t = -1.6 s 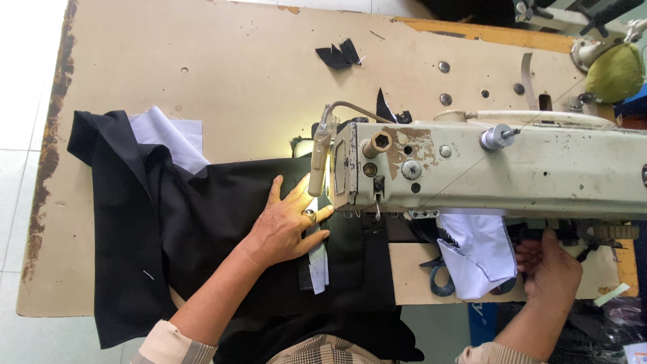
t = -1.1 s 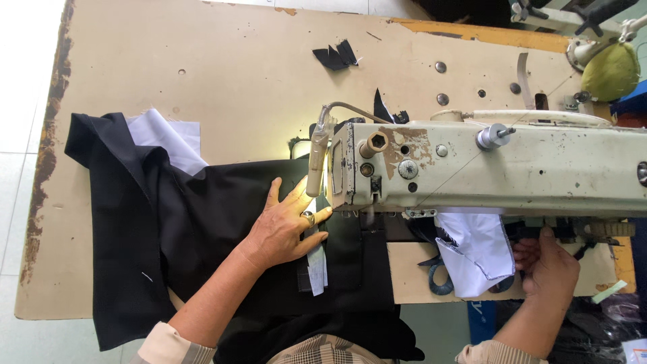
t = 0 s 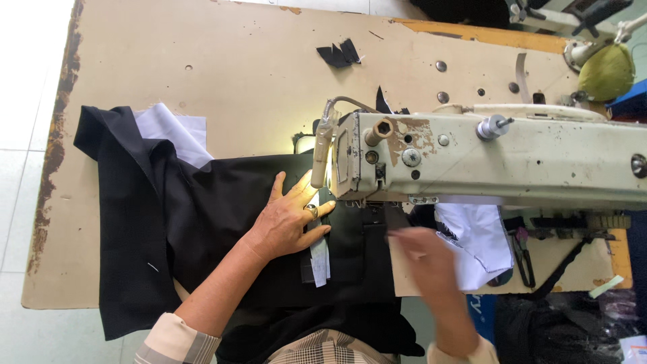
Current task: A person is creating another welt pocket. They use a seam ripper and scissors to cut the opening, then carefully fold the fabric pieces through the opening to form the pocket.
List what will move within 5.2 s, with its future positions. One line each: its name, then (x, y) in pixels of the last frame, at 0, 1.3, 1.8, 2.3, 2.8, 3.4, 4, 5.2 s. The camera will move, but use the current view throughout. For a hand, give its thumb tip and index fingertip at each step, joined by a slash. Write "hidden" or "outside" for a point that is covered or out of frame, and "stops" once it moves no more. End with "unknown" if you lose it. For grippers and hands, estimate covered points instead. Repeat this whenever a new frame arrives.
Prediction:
black trouser panel with white pocket lining: (227, 217) (229, 226) (232, 225) (230, 218) (230, 199) (228, 184) (236, 194) (235, 197)
left hand: (329, 234)/(332, 211) (323, 255)/(329, 246) (326, 254)/(331, 236) (327, 253)/(332, 239) (327, 231)/(333, 219) (325, 217)/(330, 205) (319, 229)/(326, 212) (322, 236)/(328, 234)
right hand: (407, 248)/(402, 240) (350, 258)/(351, 254) (332, 281)/(341, 252) (332, 278)/(336, 241) (336, 253)/(338, 224) (332, 239)/(337, 211) (339, 239)/(338, 228) (344, 238)/(345, 235)

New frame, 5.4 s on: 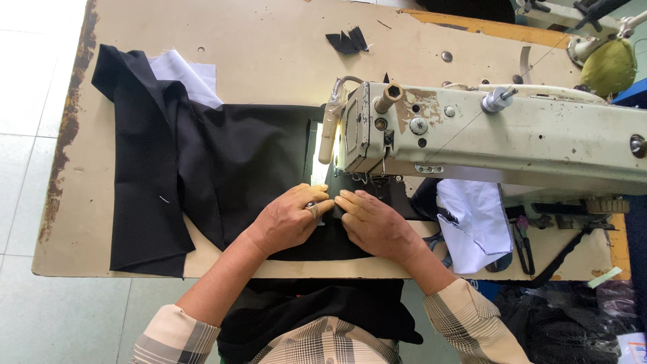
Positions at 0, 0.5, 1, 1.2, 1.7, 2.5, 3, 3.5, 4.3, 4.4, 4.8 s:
black trouser panel with white pocket lining: (243, 172) (243, 171) (244, 165) (242, 155) (243, 148) (245, 148) stops
left hand: (321, 216)/(333, 207) (326, 217)/(336, 213) (321, 215)/(334, 208) (322, 206)/(335, 196) (322, 198)/(335, 189) (324, 201)/(335, 196) (323, 202)/(334, 197) (323, 198)/(330, 186) (325, 184)/(329, 186) (326, 185)/(329, 186) (321, 189)/(332, 187)
right hand: (340, 227)/(343, 220) (339, 235)/(334, 215) (342, 226)/(335, 208) (343, 219)/(338, 203) (339, 210)/(335, 201) (344, 210)/(339, 202) (344, 211)/(339, 201) (344, 208)/(338, 197) (345, 208)/(340, 198) (347, 212)/(343, 203) (344, 214)/(340, 203)

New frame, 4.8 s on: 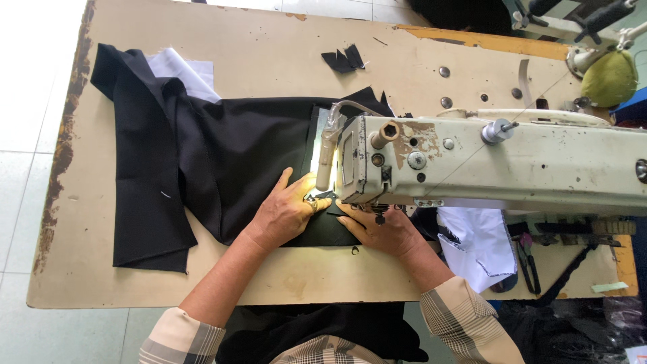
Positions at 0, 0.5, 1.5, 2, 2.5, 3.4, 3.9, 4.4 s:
left hand: (319, 208)/(330, 207) (319, 207)/(327, 203) (318, 203)/(315, 204) (318, 203)/(326, 203) (317, 207)/(337, 203) (311, 218)/(336, 216) (320, 211)/(335, 211) (318, 215)/(337, 211)
right hand: (343, 233)/(339, 223) (343, 235)/(341, 225) (345, 220)/(342, 216) (342, 224)/(339, 218) (572, 224)/(540, 241) (563, 229)/(532, 253) unknown

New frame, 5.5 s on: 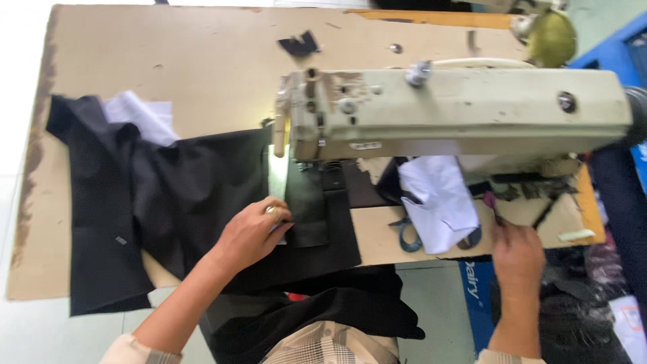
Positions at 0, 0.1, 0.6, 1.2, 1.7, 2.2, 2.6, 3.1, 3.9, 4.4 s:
black trouser panel with white pocket lining: (214, 202) (209, 206) (208, 212) (206, 216) (202, 224) (197, 225) (190, 220) (189, 224) (192, 205) (193, 203)
black thread snips: (501, 222) (517, 220) (326, 233) (328, 239) (307, 252) (301, 201) (325, 183) (323, 255) (305, 251) (312, 250)
left hand: (292, 230)/(291, 223) (289, 231)/(293, 213) (288, 238)/(300, 218) (285, 247)/(284, 249) (290, 199)/(281, 202) (281, 195)/(275, 202) (264, 194)/(252, 185) (176, 209)/(188, 192) (261, 233)/(266, 225) (264, 216)/(262, 215)
right hand: (500, 235)/(507, 222) (518, 235)/(521, 230) (315, 239)/(320, 226) (316, 244)/(320, 233) (295, 259)/(297, 246) (291, 208)/(299, 199) (309, 195)/(323, 183) (325, 260)/(316, 253) (322, 254)/(300, 230) (294, 261)/(302, 232)

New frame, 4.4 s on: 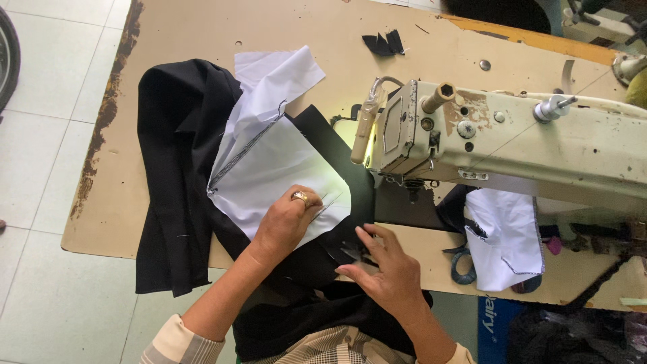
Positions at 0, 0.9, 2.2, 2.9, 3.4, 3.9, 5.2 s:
black trouser panel with white pocket lining: (255, 185) (253, 185) (291, 173) (327, 179) (336, 185) stops
black thread snips: (359, 256) (383, 242) (336, 301) (370, 236) (368, 242) (354, 248) (372, 233)
left hand: (320, 212)/(318, 211) (298, 244)/(304, 226) (308, 195)/(302, 156) (312, 258)/(314, 249) (337, 257)/(349, 251) (336, 262)/(344, 255) (327, 253)/(333, 242)
right hand: (344, 266)/(357, 237) (353, 237)/(366, 224) (362, 304)/(348, 274) (357, 237)/(358, 220) (365, 252)/(369, 236) (357, 257)/(354, 244) (367, 241)/(370, 227)

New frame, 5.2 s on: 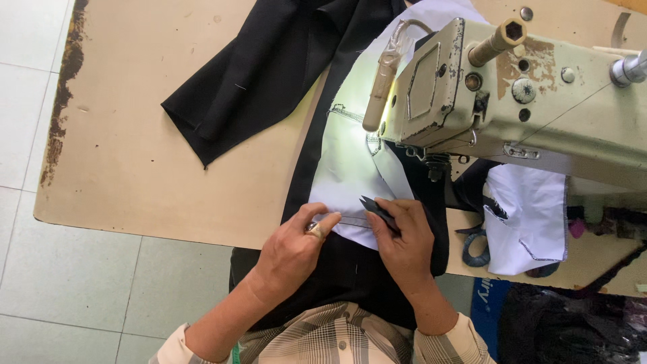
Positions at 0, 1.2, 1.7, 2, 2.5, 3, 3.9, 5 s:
black thread snips: (379, 212) (352, 256) (328, 276) (354, 238) (342, 238) (337, 237) (354, 231) (331, 235)
left hand: (329, 233)/(336, 221) (317, 241)/(319, 237) (326, 240)/(319, 249) (324, 240)/(319, 250) (324, 240)/(322, 246) (325, 241)/(324, 242) (320, 244)/(317, 244) (316, 241)/(315, 244)
right hand: (373, 220)/(378, 205) (357, 252)/(351, 238) (357, 260)/(336, 252) (351, 253)/(357, 232) (344, 243)/(346, 234) (340, 243)/(344, 235) (336, 236)/(350, 224) (336, 242)/(337, 233)

